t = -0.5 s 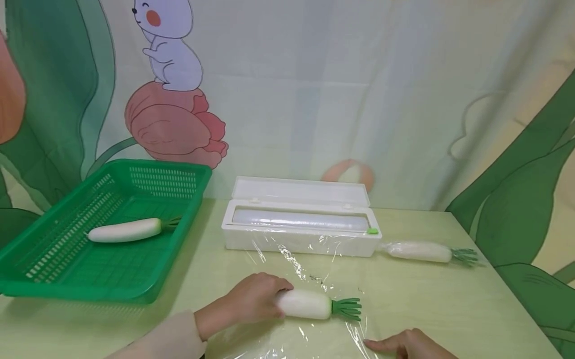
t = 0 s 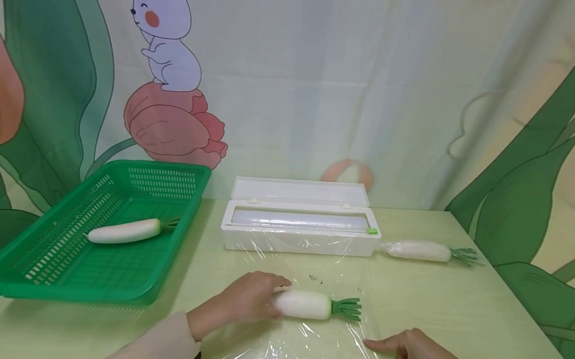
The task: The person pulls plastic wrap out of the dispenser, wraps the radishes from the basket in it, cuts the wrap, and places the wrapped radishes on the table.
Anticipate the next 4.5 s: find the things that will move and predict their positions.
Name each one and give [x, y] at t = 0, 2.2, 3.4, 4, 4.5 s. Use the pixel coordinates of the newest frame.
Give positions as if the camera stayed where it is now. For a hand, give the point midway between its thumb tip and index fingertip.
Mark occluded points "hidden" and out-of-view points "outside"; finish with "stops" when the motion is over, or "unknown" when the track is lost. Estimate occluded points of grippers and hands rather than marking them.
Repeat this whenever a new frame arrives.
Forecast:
sheet of clear plastic wrap: [301, 309] [302, 309] [305, 304] [306, 295] [305, 280]
right hand: [364, 342] outside [388, 320] [384, 302] [373, 266]

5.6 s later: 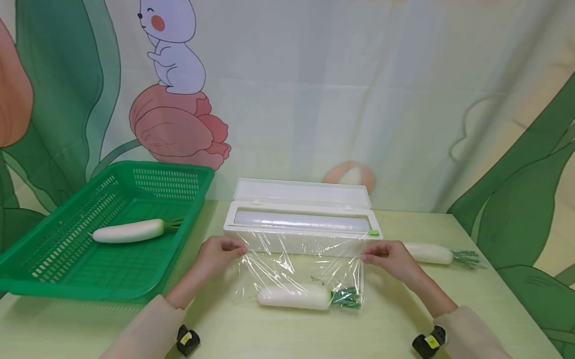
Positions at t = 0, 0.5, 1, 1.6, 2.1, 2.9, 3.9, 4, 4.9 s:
left hand: [248, 244] [246, 242] [241, 233] [246, 243] [245, 239] [247, 239] [326, 210] [339, 212] [370, 228]
right hand: [356, 250] [358, 248] [359, 245] [351, 250] [353, 248] [350, 249] [371, 225] stops

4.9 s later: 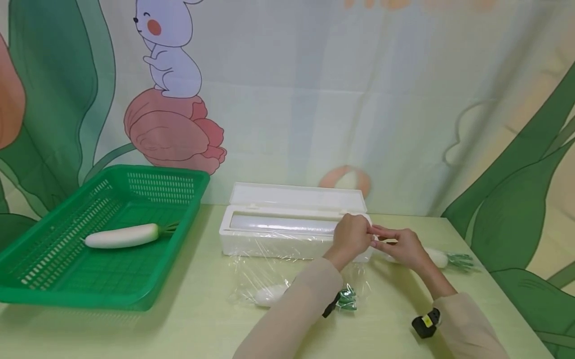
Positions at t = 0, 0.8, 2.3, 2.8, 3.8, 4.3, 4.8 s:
sheet of clear plastic wrap: [283, 270] [283, 270] [283, 270] [283, 270] [311, 258] [308, 259] [314, 265]
left hand: [366, 232] [342, 230] [239, 222] [236, 219] [240, 230] [244, 230] [242, 235]
right hand: [364, 231] [365, 231] [363, 228] [362, 224] [350, 234] [347, 233] [358, 238]

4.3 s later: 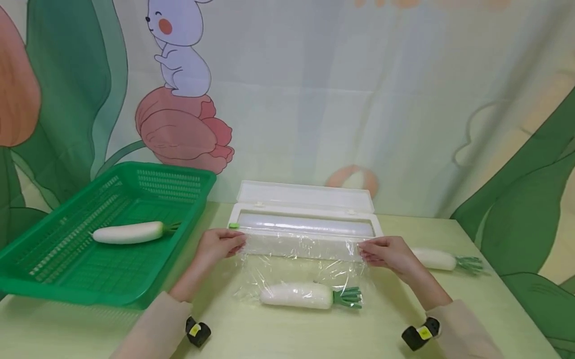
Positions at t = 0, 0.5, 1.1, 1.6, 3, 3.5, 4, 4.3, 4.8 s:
sheet of clear plastic wrap: [303, 270] [305, 278] [314, 291] [316, 298] stops
left hand: [247, 232] [245, 238] [240, 273] [240, 297] [242, 293] [245, 289] [255, 290] stops
right hand: [354, 241] [366, 247] [382, 285] [385, 309] [367, 296] [364, 294] [358, 294] stops

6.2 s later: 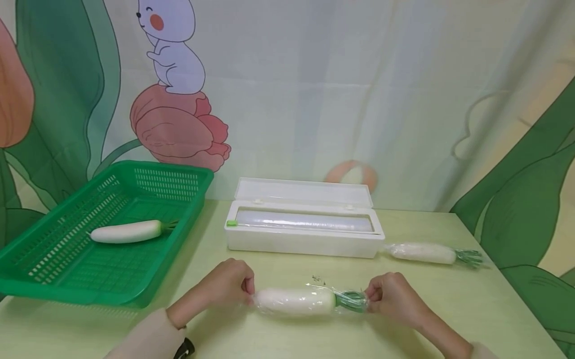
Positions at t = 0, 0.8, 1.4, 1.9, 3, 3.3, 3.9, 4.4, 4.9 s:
white radish with green stalks: [306, 301] [305, 312] [306, 315] [305, 306] [305, 305] [306, 306] [306, 304] [303, 287] [300, 285]
sheet of clear plastic wrap: [306, 301] [305, 312] [306, 314] [305, 306] [305, 304] [306, 306] [306, 303] [298, 288] [291, 285]
left hand: [255, 289] [253, 293] [250, 295] [253, 289] [256, 291] [253, 289] [255, 284] [249, 265] [240, 224]
right hand: [360, 295] [357, 294] [360, 304] [362, 295] [358, 292] [358, 291] [358, 286] [336, 275] [302, 272]

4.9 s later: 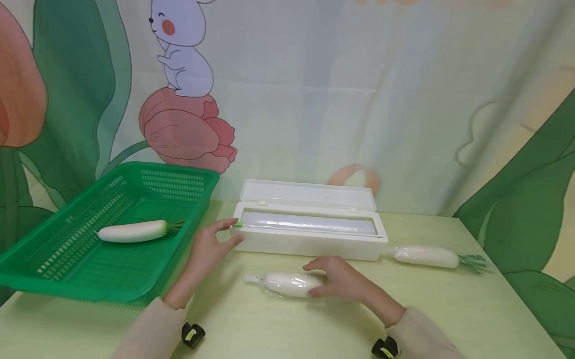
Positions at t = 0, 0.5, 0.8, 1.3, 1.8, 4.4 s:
white radish with green stalks: [304, 286] [303, 285] [302, 286] [325, 276] [399, 296] hidden
sheet of clear plastic wrap: [295, 286] [295, 285] [294, 286] [317, 274] [391, 292] hidden
right hand: [306, 273] [302, 277] [302, 277] [324, 271] [390, 286] unknown

